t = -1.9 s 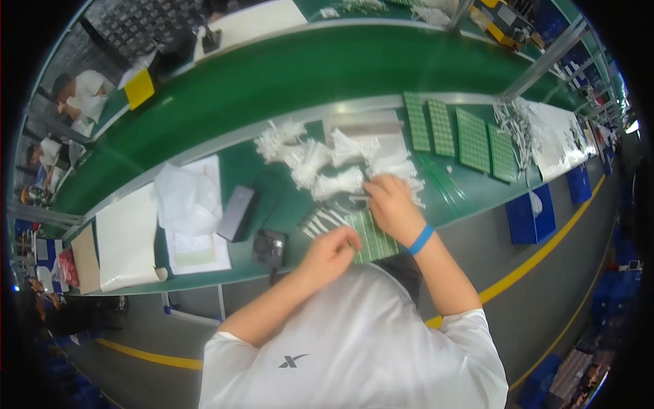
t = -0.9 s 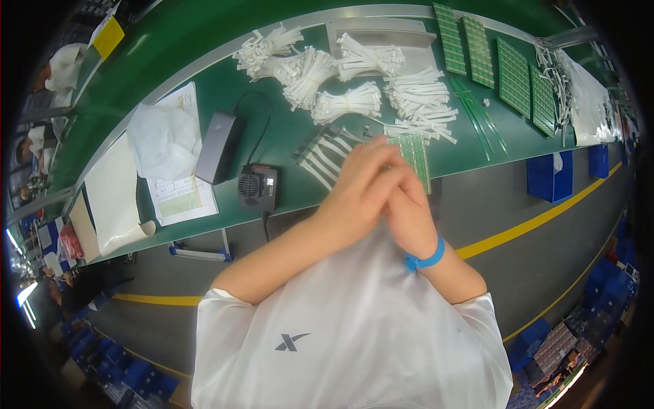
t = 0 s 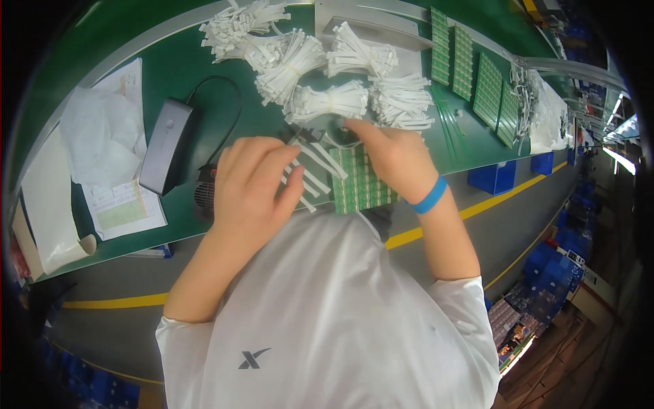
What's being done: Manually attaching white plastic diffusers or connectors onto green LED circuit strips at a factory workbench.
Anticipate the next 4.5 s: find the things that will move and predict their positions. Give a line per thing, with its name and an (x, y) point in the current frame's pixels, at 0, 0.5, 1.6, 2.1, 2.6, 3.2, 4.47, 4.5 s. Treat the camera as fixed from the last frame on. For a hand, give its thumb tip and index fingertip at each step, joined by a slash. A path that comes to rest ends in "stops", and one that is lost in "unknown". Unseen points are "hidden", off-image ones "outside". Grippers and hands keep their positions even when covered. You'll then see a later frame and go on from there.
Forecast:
small circuit board with white ribbon cable: (333, 139) (329, 139) (344, 159) (351, 206) (362, 233) (361, 228) (369, 248) (368, 250)
small circuit board with white ribbon cable: (344, 140) (337, 138) (354, 156) (361, 207) (372, 234) (370, 226) (377, 246) (377, 248)
left hand: (290, 169)/(293, 150) (304, 158)/(306, 130) (330, 164)/(329, 131) (344, 201)/(351, 179) (349, 231)/(346, 222) (353, 220)/(347, 204) (363, 254)/(348, 229) (362, 257)/(346, 231)
right hand: (373, 145)/(355, 122) (340, 147)/(347, 142) (361, 157)/(361, 163) (370, 202)/(373, 187) (378, 231)/(377, 218) (376, 218)/(381, 205) (382, 240)/(381, 222) (381, 241)/(380, 224)

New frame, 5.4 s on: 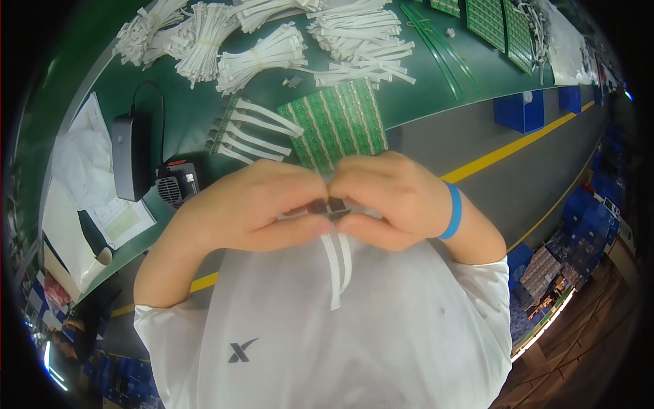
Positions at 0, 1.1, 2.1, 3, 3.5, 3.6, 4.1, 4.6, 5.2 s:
small circuit board with white ribbon cable: (328, 240) (333, 193) (334, 211) (340, 257) (340, 270) (340, 270) (350, 255) (340, 265) (346, 259)
small circuit board with white ribbon cable: (342, 235) (350, 192) (351, 212) (353, 256) (356, 269) (357, 270) (358, 250) (352, 261) (355, 256)
left hand: (323, 237)/(312, 214) (325, 202)/(326, 189) (322, 223)/(326, 198) (326, 243)/(326, 221) (311, 265)/(317, 235) (314, 264)/(320, 235) (326, 243)/(323, 226) (321, 254)/(317, 236) (327, 250)/(322, 226)
right hand: (341, 225)/(343, 206) (344, 177)/(344, 215) (333, 192)/(340, 220) (347, 238)/(362, 217) (350, 262)/(361, 229) (349, 263)/(361, 230) (343, 249)/(359, 217) (353, 250)/(359, 223) (353, 245)/(352, 222)

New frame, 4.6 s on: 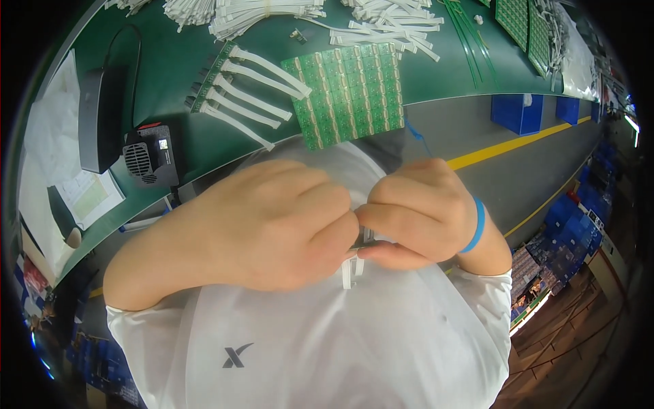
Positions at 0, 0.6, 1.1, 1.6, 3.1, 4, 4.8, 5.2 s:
small circuit board with white ribbon cable: (347, 262) (352, 253) (354, 262) (351, 259) (328, 193) (316, 157) (331, 168) (337, 186)
small circuit board with white ribbon cable: (362, 257) (363, 250) (366, 257) (363, 253) (357, 173) (337, 154) (340, 198) (349, 216)
left hand: (321, 246)/(320, 224) (329, 240)/(325, 211) (339, 261)/(341, 225) (336, 263)/(344, 233) (320, 194)/(324, 153) (315, 176)/(322, 162) (326, 189)/(334, 169) (330, 199)/(334, 172)
right hand: (364, 243)/(374, 211) (360, 236)/(364, 209) (365, 249)/(366, 214) (361, 246)/(361, 217) (334, 191)/(337, 162) (333, 174)/(340, 167) (338, 196)/(339, 168) (336, 202)/(343, 183)

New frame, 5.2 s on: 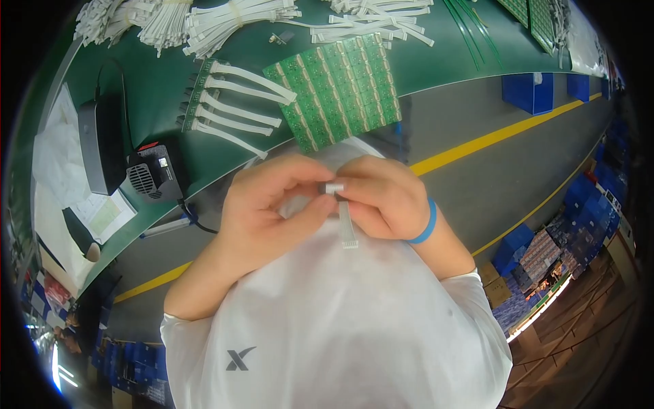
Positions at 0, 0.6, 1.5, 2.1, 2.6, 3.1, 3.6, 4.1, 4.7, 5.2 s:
small circuit board with white ribbon cable: (332, 189) (336, 170) (334, 214) (335, 215) (333, 192) (327, 192) (326, 190) (326, 197) (297, 169) (298, 115)
small circuit board with white ribbon cable: (346, 219) (351, 162) (357, 216) (357, 213) (342, 189) (340, 189) (340, 188) (340, 196) (370, 153) (376, 120)
left hand: (326, 202)/(328, 175) (329, 186)/(329, 171) (331, 222)/(335, 183) (339, 231)/(331, 204) (329, 208)/(321, 184) (330, 213)/(320, 189) (330, 213)/(316, 189) (331, 221)/(316, 198) (305, 196)/(297, 165) (287, 116)/(309, 90)
right hand: (334, 205)/(337, 186) (339, 182)/(341, 162) (342, 223)/(346, 193) (344, 231)/(351, 204) (338, 204)/(336, 177) (337, 204)/(334, 185) (337, 205)/(334, 185) (338, 211)/(338, 194) (376, 154)/(355, 131) (393, 103)/(360, 96)

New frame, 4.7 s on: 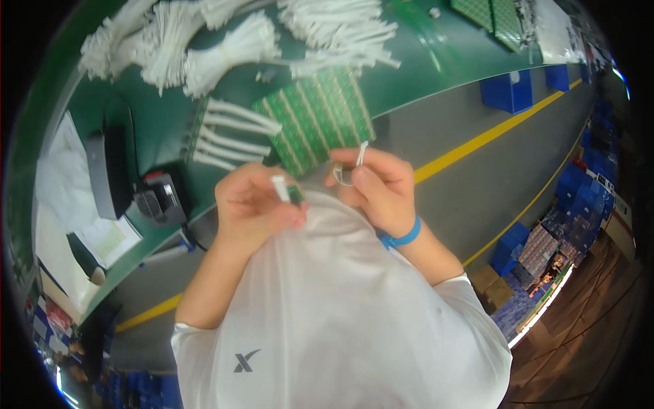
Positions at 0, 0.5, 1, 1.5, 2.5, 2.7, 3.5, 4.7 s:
small circuit board with white ribbon cable: (286, 190) (284, 143) (279, 114) (318, 92) (375, 55) (371, 38) (406, 19) hidden
small circuit board with white ribbon cable: (349, 172) (352, 142) (368, 97) (397, 86) (410, 55) (415, 42) (415, 20) hidden
left hand: (295, 213)/(286, 187) (275, 146)/(292, 121) (279, 114)/(289, 81) (325, 69)/(332, 74) (398, 79)/(395, 76) (394, 54)/(391, 57) (418, 54)/(417, 38) (347, 125)/(367, 82)
right hand: (355, 172)/(335, 154) (366, 126)/(336, 123) (377, 98)/(362, 94) (397, 71)/(381, 72) (415, 48)/(411, 52) (418, 54)/(412, 41) (408, 65)/(407, 49) (517, 41)/(512, 39)

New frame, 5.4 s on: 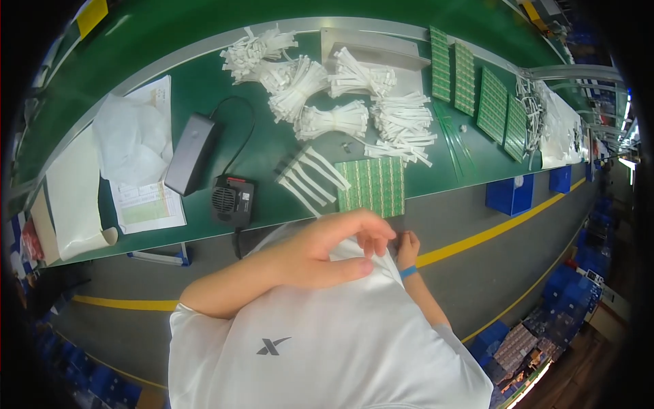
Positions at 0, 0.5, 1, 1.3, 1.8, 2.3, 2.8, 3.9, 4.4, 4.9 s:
left hand: (366, 268)/(391, 238) (327, 270)/(355, 236) (352, 283)/(380, 262) (359, 277)/(383, 264) (391, 258)/(387, 245) (398, 242)/(393, 238) (406, 249)/(402, 245) (381, 268)/(381, 259) (296, 183)/(298, 171) (317, 180)/(326, 167)
right hand: (404, 230)/(401, 239) (393, 252)/(392, 252) (405, 255)/(400, 238) (391, 244)/(393, 230) (393, 235)/(389, 225) (397, 237)/(394, 237) (390, 237)/(391, 230) (411, 240)/(410, 233) (390, 203)/(390, 207) (413, 201)/(410, 200)

